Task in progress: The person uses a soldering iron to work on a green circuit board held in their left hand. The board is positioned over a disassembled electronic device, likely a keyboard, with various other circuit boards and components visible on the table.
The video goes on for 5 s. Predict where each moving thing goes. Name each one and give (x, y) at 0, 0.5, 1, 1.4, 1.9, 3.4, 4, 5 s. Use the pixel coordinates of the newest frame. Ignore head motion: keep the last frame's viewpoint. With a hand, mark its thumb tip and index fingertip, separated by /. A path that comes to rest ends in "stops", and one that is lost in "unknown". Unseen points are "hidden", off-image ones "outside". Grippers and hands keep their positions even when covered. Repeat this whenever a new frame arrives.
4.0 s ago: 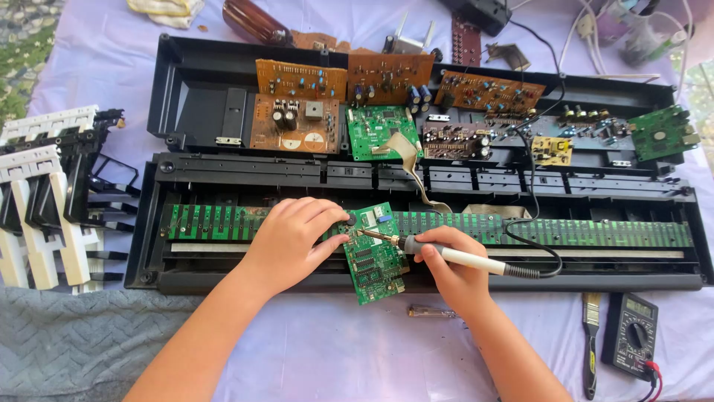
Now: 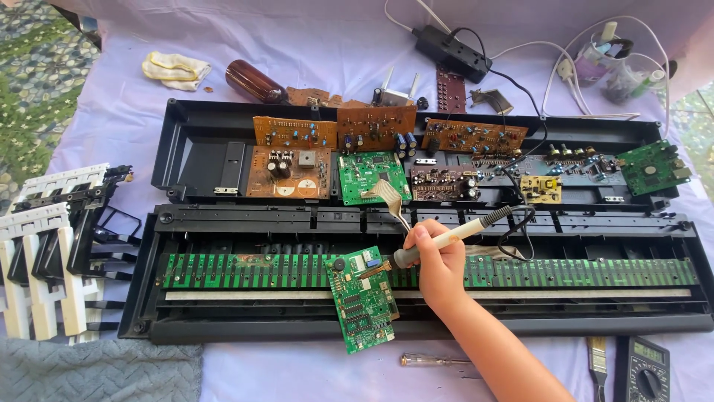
white-handled soldering iron: (437, 242) (440, 242) (436, 246) (438, 247) (441, 249) (421, 262) stops
right hand: (420, 226)/(410, 249) (420, 228)/(411, 250) (419, 230)/(410, 252) (419, 236)/(407, 252) (420, 237)/(412, 253) (397, 244)/(392, 261) (393, 247)/(391, 263) (401, 242)/(395, 262)

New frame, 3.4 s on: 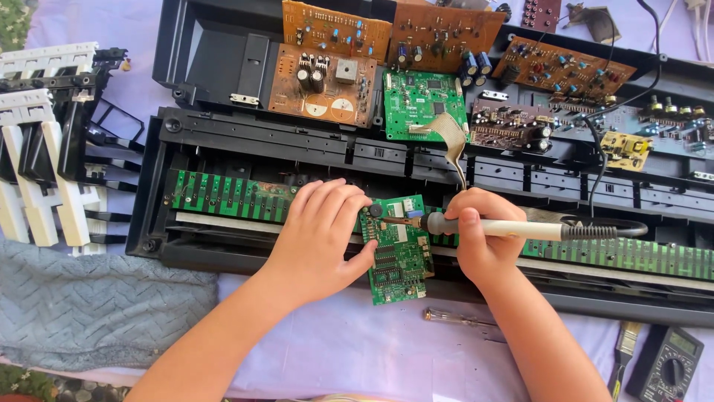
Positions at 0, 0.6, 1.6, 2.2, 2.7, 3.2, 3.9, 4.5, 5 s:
right hand: (466, 202)/(449, 218) (460, 205)/(447, 220) (471, 200)/(454, 220) (474, 200)/(457, 218) (468, 201)/(450, 218) (464, 206)/(447, 217) (462, 204)/(445, 218) (473, 197)/(453, 218) (486, 197)/(462, 218)

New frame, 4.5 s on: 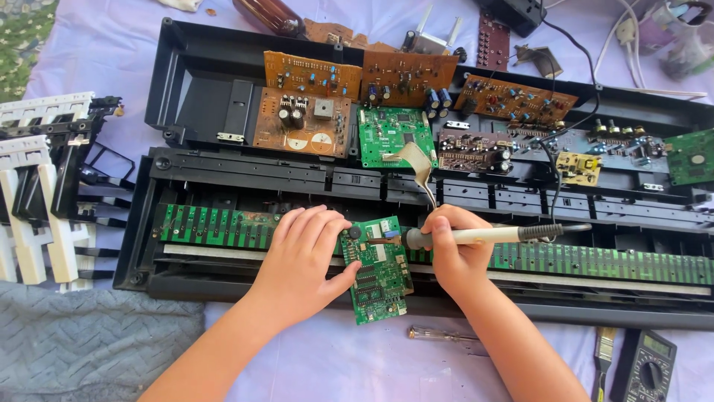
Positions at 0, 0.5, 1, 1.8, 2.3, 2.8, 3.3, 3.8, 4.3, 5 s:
white-handled soldering iron: (460, 237) (465, 242) (461, 263) (464, 255) (467, 253) (465, 251) (468, 249) (466, 240) (460, 236) (461, 234)
right hand: (438, 215)/(424, 236) (448, 215)/(431, 236) (441, 239)/(427, 250) (443, 233)/(429, 249) (447, 231)/(432, 247) (443, 228)/(429, 245) (447, 226)/(433, 244) (438, 223)/(429, 233) (423, 218)/(421, 229) (426, 218)/(425, 230)

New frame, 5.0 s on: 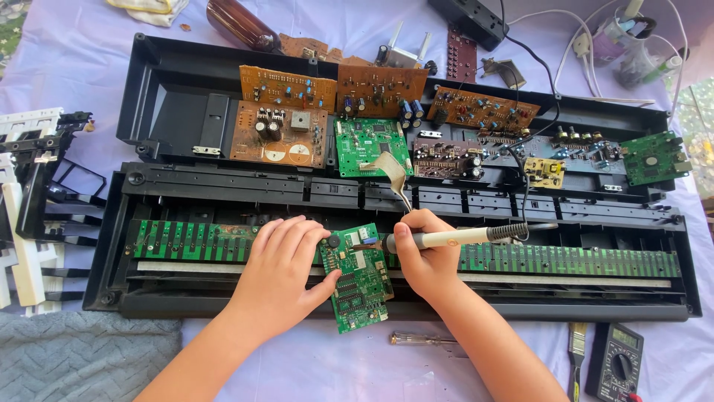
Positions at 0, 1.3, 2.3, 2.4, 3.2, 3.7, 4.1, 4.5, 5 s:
white-handled soldering iron: (435, 239) (435, 239) (434, 239) (434, 238) (436, 240) (436, 242) (436, 244) (427, 260) (426, 265)
right hand: (401, 225)/(402, 236) (401, 225)/(402, 236) (401, 224)/(401, 236) (402, 224)/(401, 235) (401, 223)/(398, 239) (400, 226)/(398, 243) (398, 227)/(396, 245) (387, 241)/(389, 255) (387, 248)/(389, 260)

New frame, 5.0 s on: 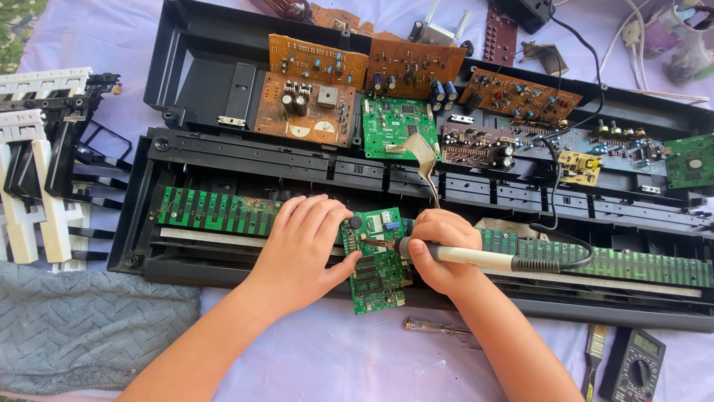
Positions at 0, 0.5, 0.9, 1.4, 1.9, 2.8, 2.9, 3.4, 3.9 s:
white-handled soldering iron: (453, 255) (444, 281) (458, 267) (457, 256) (466, 256) (465, 240) (462, 235) (472, 227) (460, 231)
right hand: (414, 234)/(414, 247) (407, 263)/(405, 260) (424, 251)/(423, 252) (424, 235)/(419, 247) (429, 235)/(422, 245) (424, 226)/(420, 242) (422, 223)/(419, 241) (432, 211)/(429, 233) (416, 217)/(417, 237)

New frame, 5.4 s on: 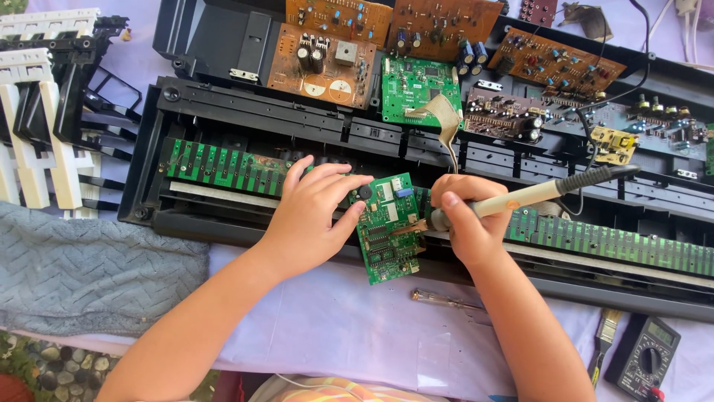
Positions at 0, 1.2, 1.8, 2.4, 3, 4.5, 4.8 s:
white-handled soldering iron: (491, 205) (477, 214) (487, 209) (495, 209) (485, 209) (495, 204) (481, 207)
right hand: (441, 194)/(444, 216) (424, 200)/(431, 221) (436, 199)/(442, 220) (446, 193)/(451, 217) (434, 192)/(440, 217) (446, 191)/(447, 214) (430, 191)/(434, 216)

